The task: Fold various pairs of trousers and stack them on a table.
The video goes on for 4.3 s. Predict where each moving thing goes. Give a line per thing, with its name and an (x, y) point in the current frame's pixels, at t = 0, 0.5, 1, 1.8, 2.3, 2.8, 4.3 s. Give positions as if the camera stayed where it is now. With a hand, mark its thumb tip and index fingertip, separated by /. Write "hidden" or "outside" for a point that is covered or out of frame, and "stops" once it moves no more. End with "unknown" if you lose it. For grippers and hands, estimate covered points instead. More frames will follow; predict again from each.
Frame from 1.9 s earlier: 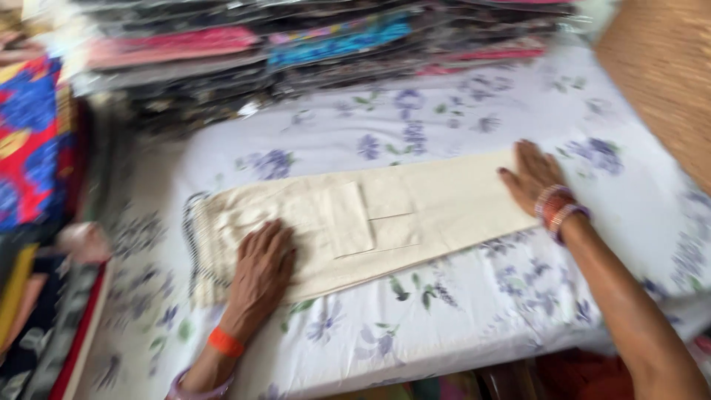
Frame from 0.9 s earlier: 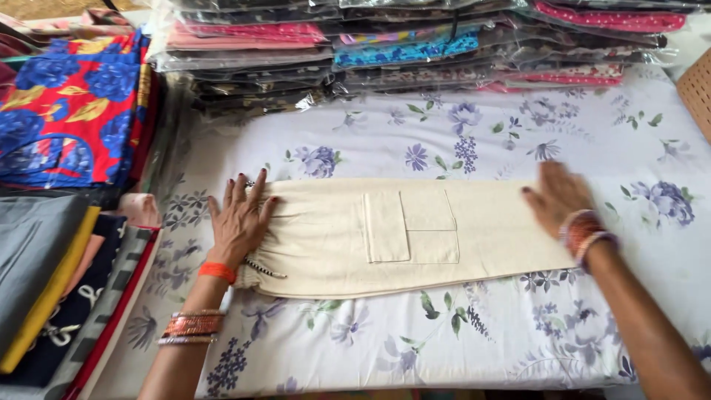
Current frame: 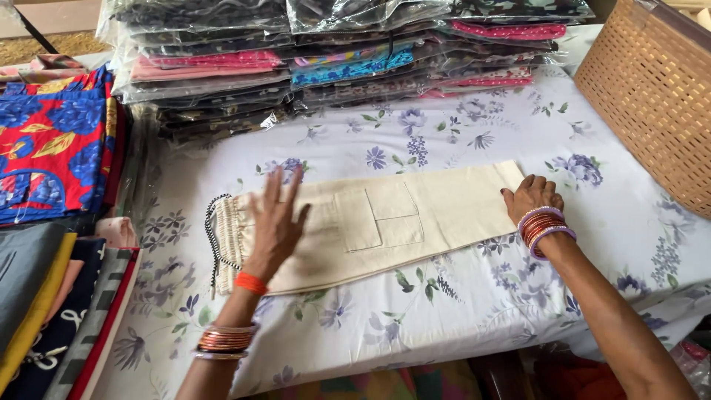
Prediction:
cream cargo trousers: (372, 226) (375, 227) (372, 223) (334, 231) (323, 231) (327, 230) (351, 238)
left hand: (310, 207)/(297, 169) (344, 221)/(337, 193) (352, 222)/(356, 206) (299, 194)/(308, 189) (320, 203)/(320, 191) (373, 257)/(352, 215) (409, 281)/(383, 230)
right hand: (504, 193)/(534, 179) (507, 197)/(524, 191) (510, 162)/(504, 152) (390, 201)/(383, 182) (418, 187)/(415, 165) (398, 199)/(401, 169) (447, 195)/(438, 168)

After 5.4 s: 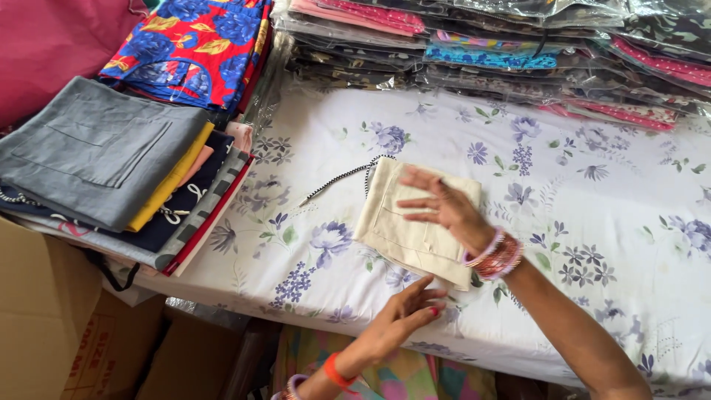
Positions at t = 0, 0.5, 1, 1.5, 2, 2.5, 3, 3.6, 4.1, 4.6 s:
cream cargo trousers: (417, 222) (416, 214) (421, 212) (422, 220) (413, 223) (411, 222) (407, 219) (405, 197) (146, 86) (66, 105)
left hand: (432, 311)/(434, 279) (386, 240)/(383, 201) (393, 240)/(385, 201) (422, 200)/(420, 172) (398, 185)/(391, 163) (377, 194)/(365, 178) (380, 196)/(354, 196) (378, 162)/(378, 173) (128, 19)/(123, 20) (9, 28)/(8, 32)
right hand: (439, 181)/(412, 172) (418, 243)/(418, 200) (407, 291)/(404, 241) (432, 236)/(434, 194) (441, 205)/(449, 172) (445, 201)/(447, 172) (457, 188)/(456, 168) (477, 171)/(475, 162) (478, 180)/(476, 169) (480, 180)/(480, 169)

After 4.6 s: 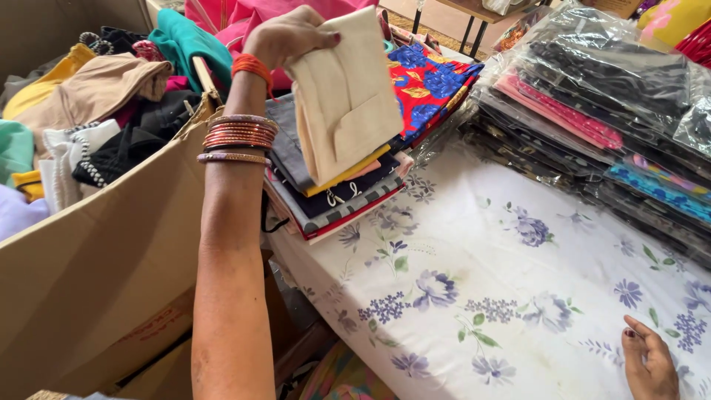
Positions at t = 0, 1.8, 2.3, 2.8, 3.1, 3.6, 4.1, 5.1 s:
cream cargo trousers: (344, 98) (341, 123) (325, 114) stops
tan cargo trousers: (94, 94) (94, 94) (80, 99) (80, 96) (90, 87) (166, 5) (575, 169) (674, 332)
left hand: (340, 41)/(332, 42) (336, 83)/(322, 66) (189, 63)/(164, 61) (159, 52)/(156, 56) (165, 46)/(160, 45) outside outside outside

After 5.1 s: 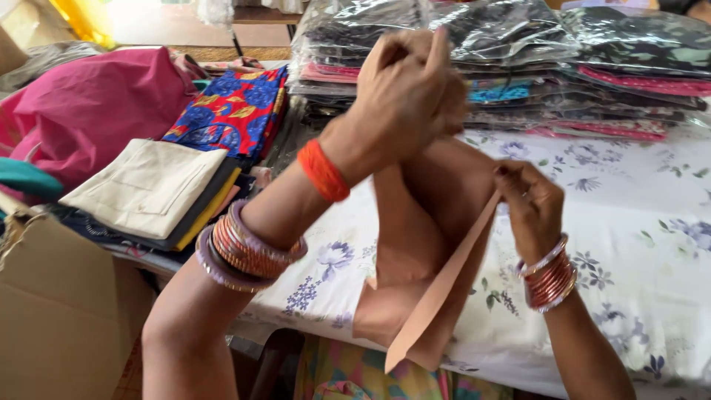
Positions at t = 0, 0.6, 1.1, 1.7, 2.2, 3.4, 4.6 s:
tan cargo trousers: (433, 222) (511, 217) (492, 199) (416, 233) (417, 241) (423, 271) (429, 267)
left hand: (439, 104)/(455, 38) (512, 84)/(507, 82) (431, 125)/(449, 115) (330, 205)/(323, 174) (320, 234)/(316, 218) (455, 204)/(441, 163) (433, 182)/(433, 177)
right hand: (496, 178)/(491, 172) (562, 233)/(581, 208) (690, 216)/(697, 212) (467, 194)/(466, 144) (550, 382)/(535, 332) (581, 278)/(606, 250) (581, 273)/(596, 256)

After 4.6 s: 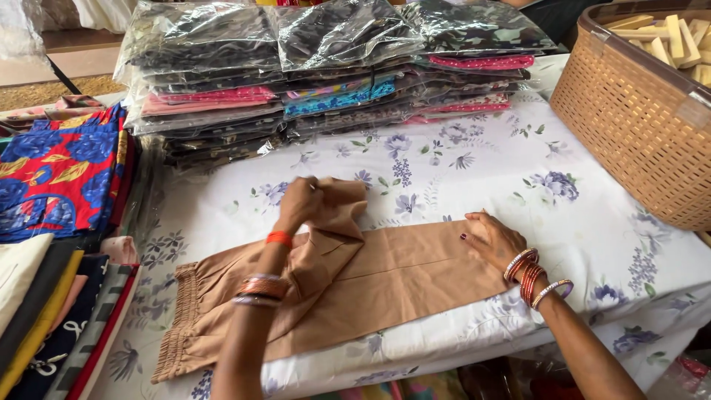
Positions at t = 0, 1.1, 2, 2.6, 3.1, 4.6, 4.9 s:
tan cargo trousers: (339, 278) (324, 285) (347, 238) (340, 238) (347, 246) stops
left hand: (319, 191)/(318, 186) (191, 276)/(186, 261) (227, 216)/(223, 202) (221, 288)/(232, 270) (212, 313)/(226, 296) (350, 214)/(350, 202) (327, 213)/(323, 212)
right hand: (464, 237)/(471, 217) (477, 225)/(470, 208) (510, 205)/(518, 181) (515, 228)/(515, 201) (525, 234)/(520, 211) (489, 207)/(501, 181) (488, 208)/(500, 182)

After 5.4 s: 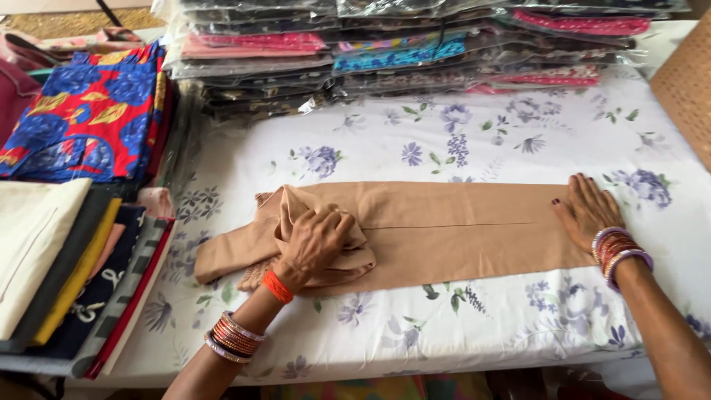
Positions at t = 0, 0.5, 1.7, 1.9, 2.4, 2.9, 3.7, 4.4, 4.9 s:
tan cargo trousers: (389, 233) (393, 232) (395, 246) (394, 246) (404, 244) (403, 255) (392, 238) stops
left hand: (341, 222)/(345, 215) (342, 226)/(343, 220) (349, 233)/(333, 198) (339, 227)/(334, 203) (348, 223)/(339, 198) (341, 220)/(318, 190) (342, 220)/(325, 196) (340, 215)/(326, 189) (311, 200)/(291, 170)
right hand: (556, 205)/(574, 175) (444, 215)/(433, 185) (340, 199)/(317, 179) (361, 220)/(342, 198) (304, 215)/(288, 191) (351, 217)/(344, 179) (547, 198)/(567, 172) (499, 236)/(506, 199) (556, 223)/(573, 193)

